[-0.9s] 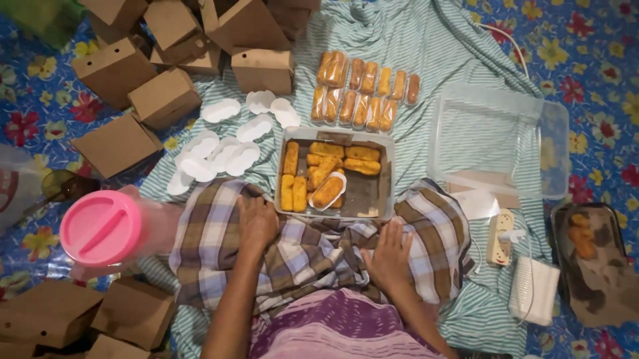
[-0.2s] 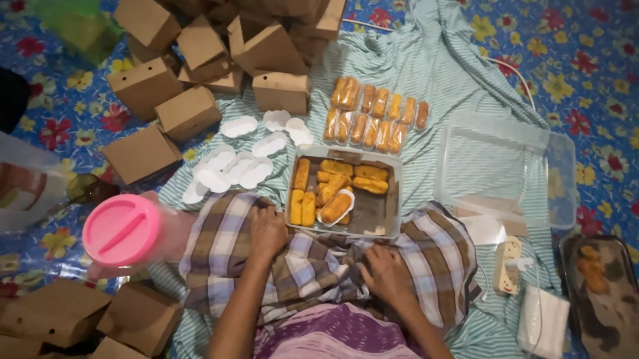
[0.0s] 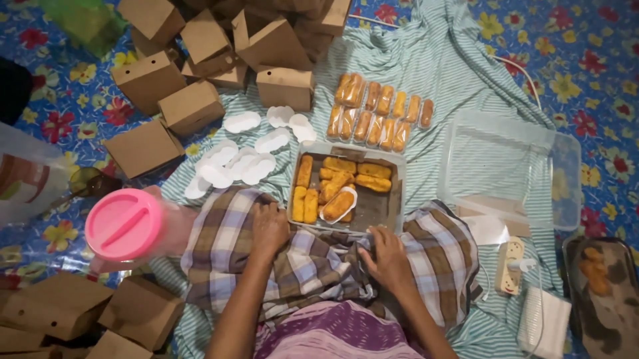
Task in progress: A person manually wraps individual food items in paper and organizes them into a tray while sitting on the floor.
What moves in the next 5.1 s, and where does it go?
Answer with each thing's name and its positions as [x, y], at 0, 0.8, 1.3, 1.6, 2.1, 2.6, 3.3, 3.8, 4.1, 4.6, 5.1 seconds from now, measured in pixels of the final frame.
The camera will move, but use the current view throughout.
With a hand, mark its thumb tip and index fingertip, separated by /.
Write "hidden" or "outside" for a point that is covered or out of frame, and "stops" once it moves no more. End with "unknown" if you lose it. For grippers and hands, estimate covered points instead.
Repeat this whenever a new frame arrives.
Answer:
clear plastic wrappers: [487, 230] [487, 230] [487, 230] [487, 230] [487, 230] [487, 230] [487, 230] [487, 228] [511, 237] [537, 247] [486, 240]
left hand: [283, 220]/[281, 216] [261, 181]/[259, 185] [341, 224]/[322, 198] [343, 222]/[324, 197] [271, 190]/[273, 191] [264, 207]/[263, 206] [264, 208]/[265, 209] [261, 205]/[259, 205] stops
right hand: [361, 250]/[370, 230] [410, 264]/[432, 241] [414, 260]/[430, 240] [414, 261]/[431, 241] [414, 260]/[431, 240] [442, 248]/[460, 235] [486, 250]/[484, 253] [487, 235]/[489, 238] [516, 253]/[514, 253] [551, 244]/[548, 238] [495, 234]/[501, 228]

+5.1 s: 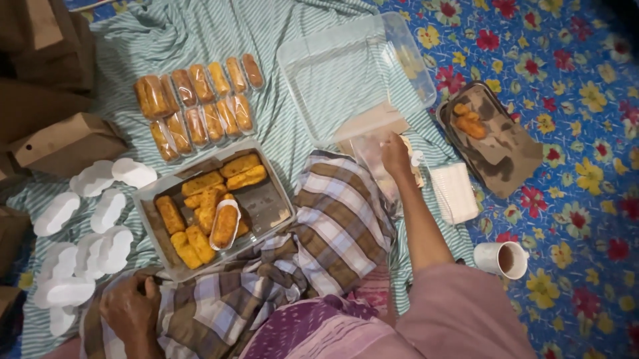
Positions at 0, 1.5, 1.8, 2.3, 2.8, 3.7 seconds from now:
clear plastic wrappers: [375, 162] [385, 171] [388, 184] [358, 210] [359, 214] [355, 216]
left hand: [148, 283]/[147, 284] [149, 286]/[149, 285] [148, 286]/[151, 285] [148, 285]/[150, 284] [148, 284]/[152, 282] [270, 211]/[269, 217]
right hand: [385, 144]/[387, 135] [404, 169]/[402, 167] [406, 170]/[400, 165] [368, 201]/[369, 190] [386, 207]/[391, 210] [373, 207]/[365, 205]

